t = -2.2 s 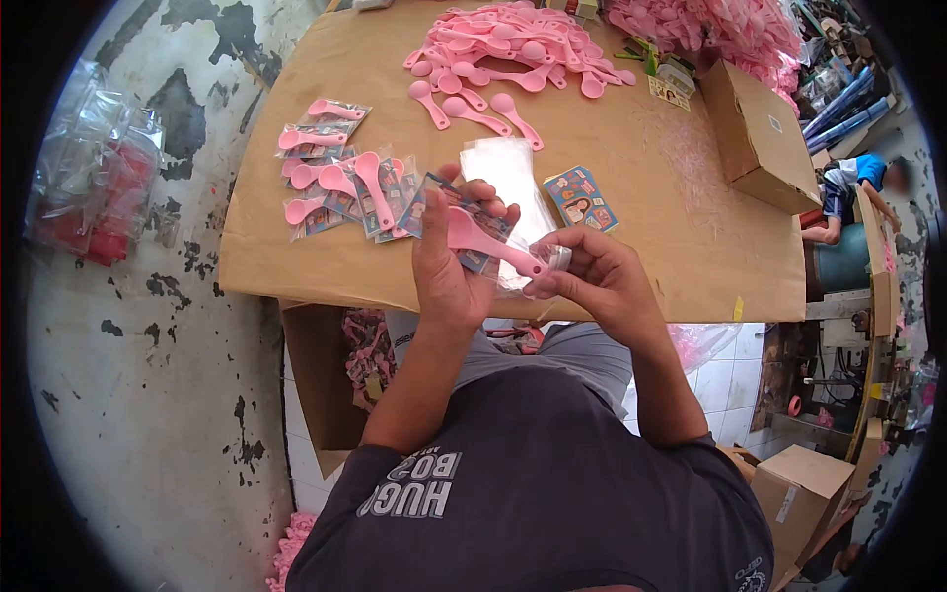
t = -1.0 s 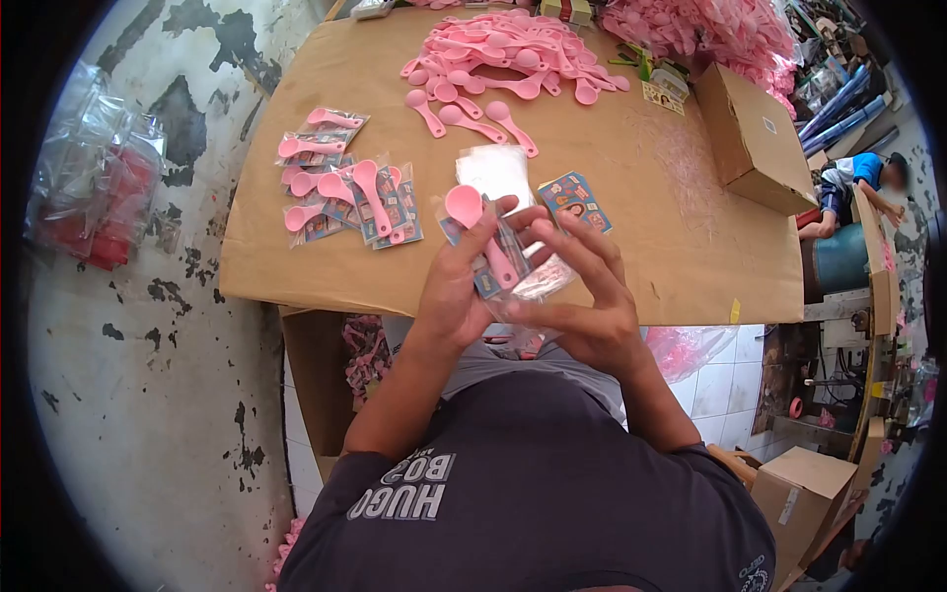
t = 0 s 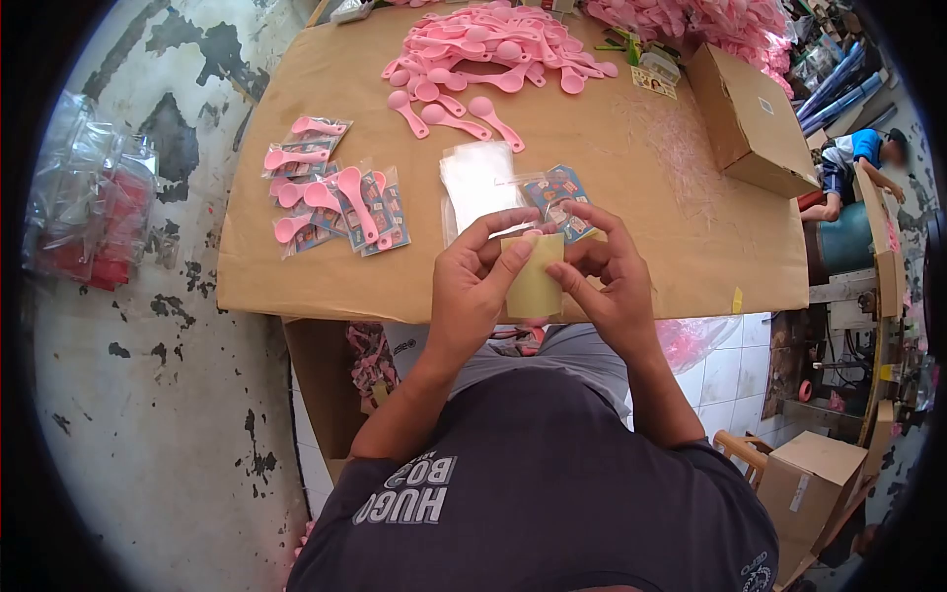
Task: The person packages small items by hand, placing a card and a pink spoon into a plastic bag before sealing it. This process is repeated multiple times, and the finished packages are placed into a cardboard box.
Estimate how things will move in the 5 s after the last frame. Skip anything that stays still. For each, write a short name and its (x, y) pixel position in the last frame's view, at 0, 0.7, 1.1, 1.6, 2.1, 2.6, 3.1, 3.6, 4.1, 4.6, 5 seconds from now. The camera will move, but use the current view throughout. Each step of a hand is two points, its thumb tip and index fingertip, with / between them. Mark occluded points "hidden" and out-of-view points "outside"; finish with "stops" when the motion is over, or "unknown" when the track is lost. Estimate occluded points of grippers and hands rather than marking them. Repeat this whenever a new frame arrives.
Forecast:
packaged pink spoon with card: (533, 272) (538, 295) (535, 292) (532, 287) (549, 302) (542, 285) (366, 179) stops
blue illustrated card: (559, 200) (559, 200) (559, 200) (559, 200) (559, 200) (559, 200) (559, 200) (599, 184) (541, 224) (490, 234) (514, 235)
clear plastic bag: hidden hidden hidden hidden hidden hidden (495, 219) (437, 186) (406, 222) (380, 224) (432, 228)
left hand: (530, 239)/(529, 203) (544, 281)/(539, 216) (535, 262)/(537, 239) (511, 255)/(517, 239) (520, 280)/(521, 278) (531, 297)/(536, 248) (338, 205)/(333, 177) (461, 222)/(450, 223) (404, 212)/(419, 205) (401, 217)/(401, 206) (440, 218)/(444, 200)
right hand: (554, 267)/(569, 208) (562, 225)/(561, 206) (691, 210)/(694, 217) (560, 251)/(550, 245) (599, 268)/(578, 276) (554, 282)/(570, 213) (595, 209)/(609, 190) (595, 192)/(603, 205) (565, 232)/(563, 220) (513, 242)/(515, 237) (521, 242)/(517, 240)

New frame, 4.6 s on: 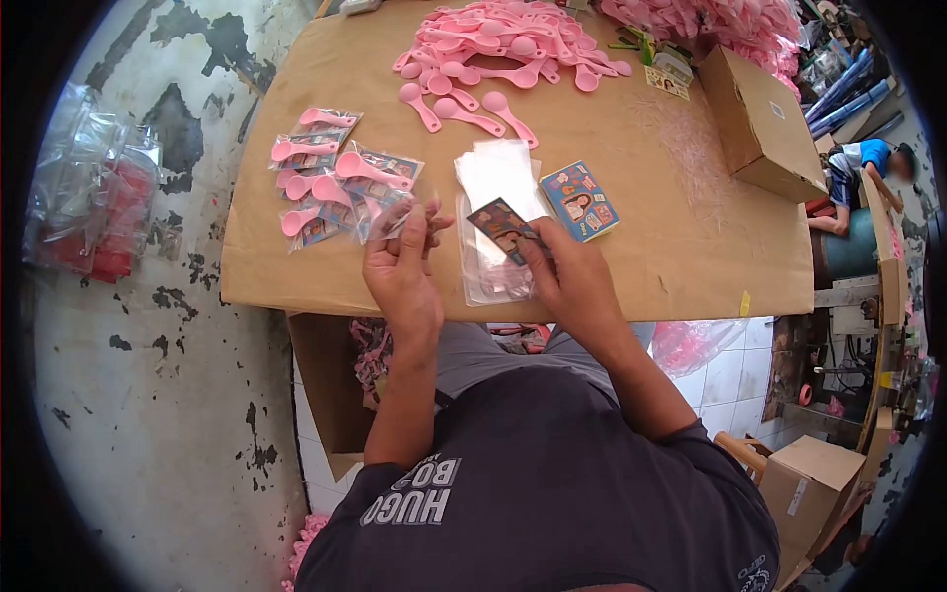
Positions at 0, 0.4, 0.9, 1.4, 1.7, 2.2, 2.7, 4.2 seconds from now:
blue illustrated card: (506, 232) (533, 234) (548, 233) (566, 244) (553, 262) (529, 249) (519, 249) (507, 238)
clear plastic bag: (394, 219) (448, 225) (453, 220) (482, 222) (497, 228) (505, 249) (506, 234) (511, 241)
left hand: (415, 213)/(414, 201) (455, 215)/(459, 196) (474, 222)/(480, 208) (499, 231)/(501, 212) (507, 237)/(510, 217) (512, 245)/(514, 222) (533, 259)/(536, 229) (530, 248)/(529, 180)
right hand: (528, 240)/(530, 235) (538, 240)/(532, 238) (558, 235)/(548, 230) (573, 248)/(561, 244) (556, 261)/(548, 259) (560, 252)/(566, 250) (557, 239)/(557, 231) (535, 249)/(558, 235)

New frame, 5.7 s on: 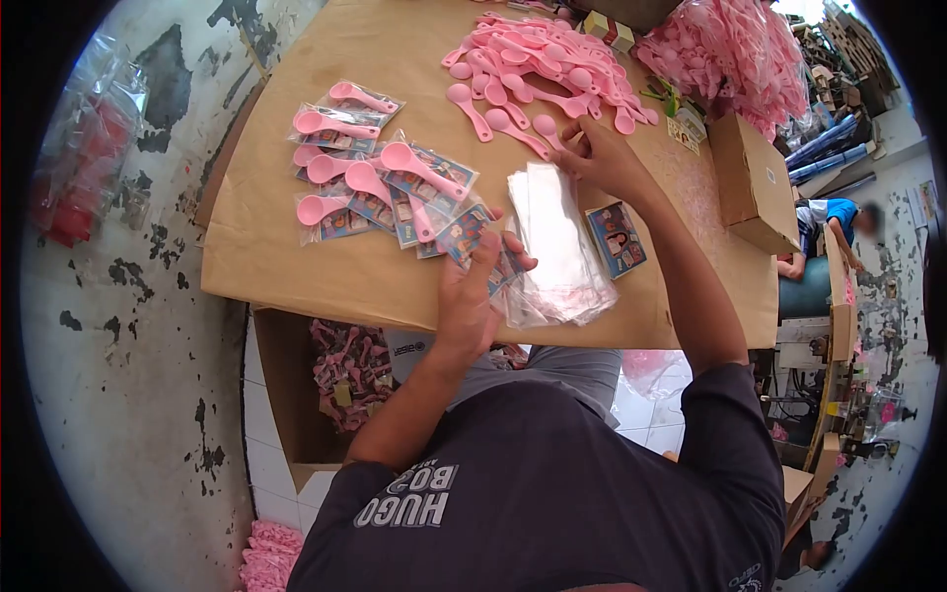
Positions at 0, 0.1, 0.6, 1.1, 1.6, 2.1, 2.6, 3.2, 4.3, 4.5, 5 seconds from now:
blue illustrated card: (476, 246) (476, 246) (480, 249) (482, 257) (524, 225) (588, 243) (566, 235) (560, 220) (592, 231) (592, 238) (597, 266)
clear plastic bag: (485, 259) (485, 260) (489, 261) (493, 269) (532, 231) (593, 251) (572, 242) (567, 230) (597, 240) (596, 244) (597, 272)
pink plastic spoon: (555, 138) (553, 136) (562, 145) (629, 150) (623, 285) (608, 292) (599, 278) (597, 271) (596, 264) (603, 262) (592, 276)
left hand: (486, 228)/(497, 210) (487, 230)/(498, 211) (497, 239)/(505, 220) (494, 242)/(499, 220) (496, 203)/(518, 162) (587, 226)/(591, 185) (564, 217)/(573, 180) (573, 211)/(595, 191) (626, 248)/(633, 229) (629, 257)/(634, 242) (609, 244)/(606, 203)
right hand: (558, 150)/(571, 138) (553, 147)/(566, 136) (579, 154)/(581, 139) (647, 172)/(643, 162) (654, 310)/(645, 290) (648, 319)/(639, 299) (643, 308)/(634, 291) (646, 302)/(637, 287) (647, 299)/(644, 287) (647, 297)/(648, 287) (639, 303)/(641, 292)

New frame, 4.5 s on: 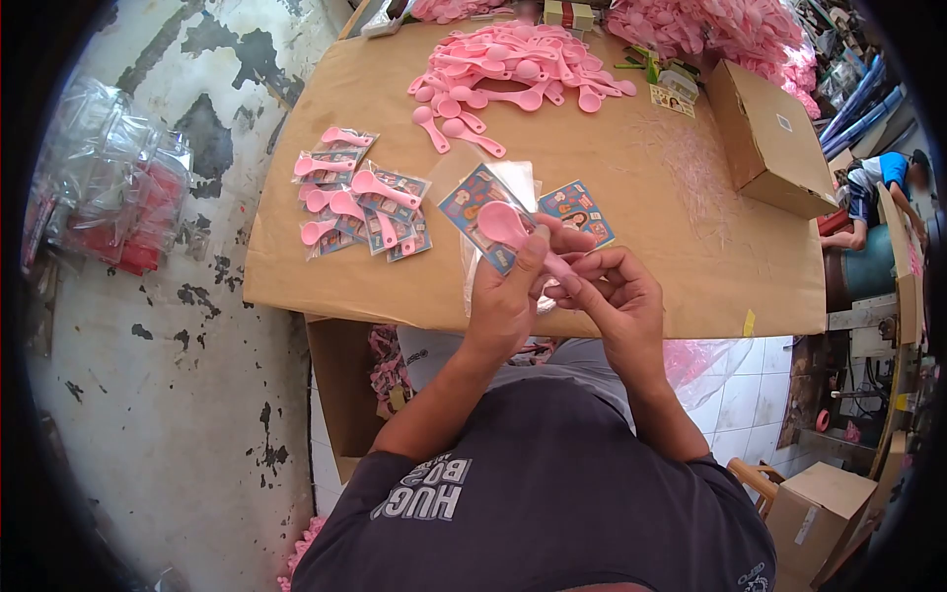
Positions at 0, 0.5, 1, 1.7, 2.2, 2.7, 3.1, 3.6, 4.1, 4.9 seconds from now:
blue illustrated card: (490, 219) (490, 245) (505, 253) (519, 256) (560, 285) (550, 305) (567, 317) (545, 318) (559, 325) (528, 298)
clear plastic bag: (496, 225) (500, 251) (514, 261) (525, 277) (561, 277) (551, 295) (569, 306) (548, 309) (559, 316) (528, 298)
pink plastic spoon: (525, 243) (510, 257) (497, 238) (510, 239) hidden hidden hidden hidden hidden hidden
left hand: (530, 231)/(551, 217) (479, 221)/(506, 183) (503, 226)/(528, 203) (505, 210)/(556, 200) (543, 260)/(559, 220) (554, 275)/(540, 217) (566, 299)/(564, 234) (551, 298)/(543, 239) (561, 315)/(562, 246) (520, 275)/(529, 255)
right hand: (572, 273)/(577, 263) (569, 281)/(575, 270) (553, 279)/(568, 258) (575, 266)/(558, 239) (576, 272)/(595, 207) (587, 246)/(588, 222) (592, 247)/(594, 228) (605, 251)/(606, 234) (588, 255)/(592, 242) (563, 274)/(558, 263)

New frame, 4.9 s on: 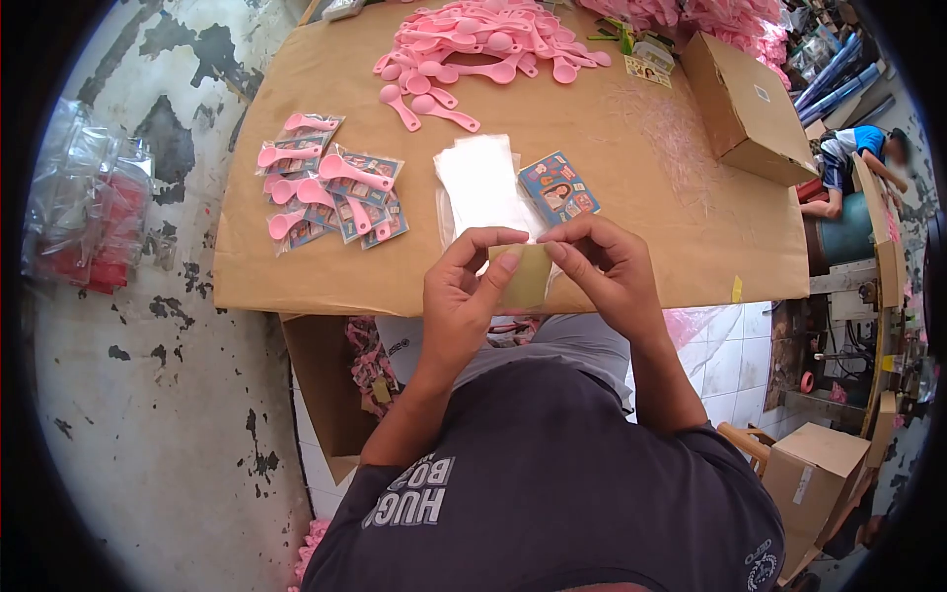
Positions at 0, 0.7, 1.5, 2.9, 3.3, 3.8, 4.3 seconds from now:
packaged pink spoon with card: (360, 172) (360, 172) (360, 172) (360, 172) (360, 172) (267, 197) (247, 360)
blue illustrated card: (519, 275) (560, 287) (401, 231) hidden hidden hidden hidden
clear plastic bag: (519, 275) (560, 287) (410, 226) hidden hidden hidden hidden
bunch of packaged pink spoons: (294, 178) (294, 178) (294, 178) (268, 319) (298, 386) hidden hidden
bunch of packaged pink spoons: (361, 209) (361, 209) (361, 209) (361, 209) (361, 209) (279, 190) (260, 353)
left hand: (510, 252)/(518, 230) (513, 262)/(518, 259) (401, 236)/(405, 204) (266, 333)/(270, 307) (292, 400)/(287, 379) (307, 396)/(320, 384) (251, 394)/(254, 347)
right hand: (554, 248)/(548, 237) (597, 255)/(591, 257) (686, 174)/(689, 155) (288, 347)/(244, 306) (258, 398)/(216, 370) (263, 230)/(243, 182) (260, 405)/(219, 388)

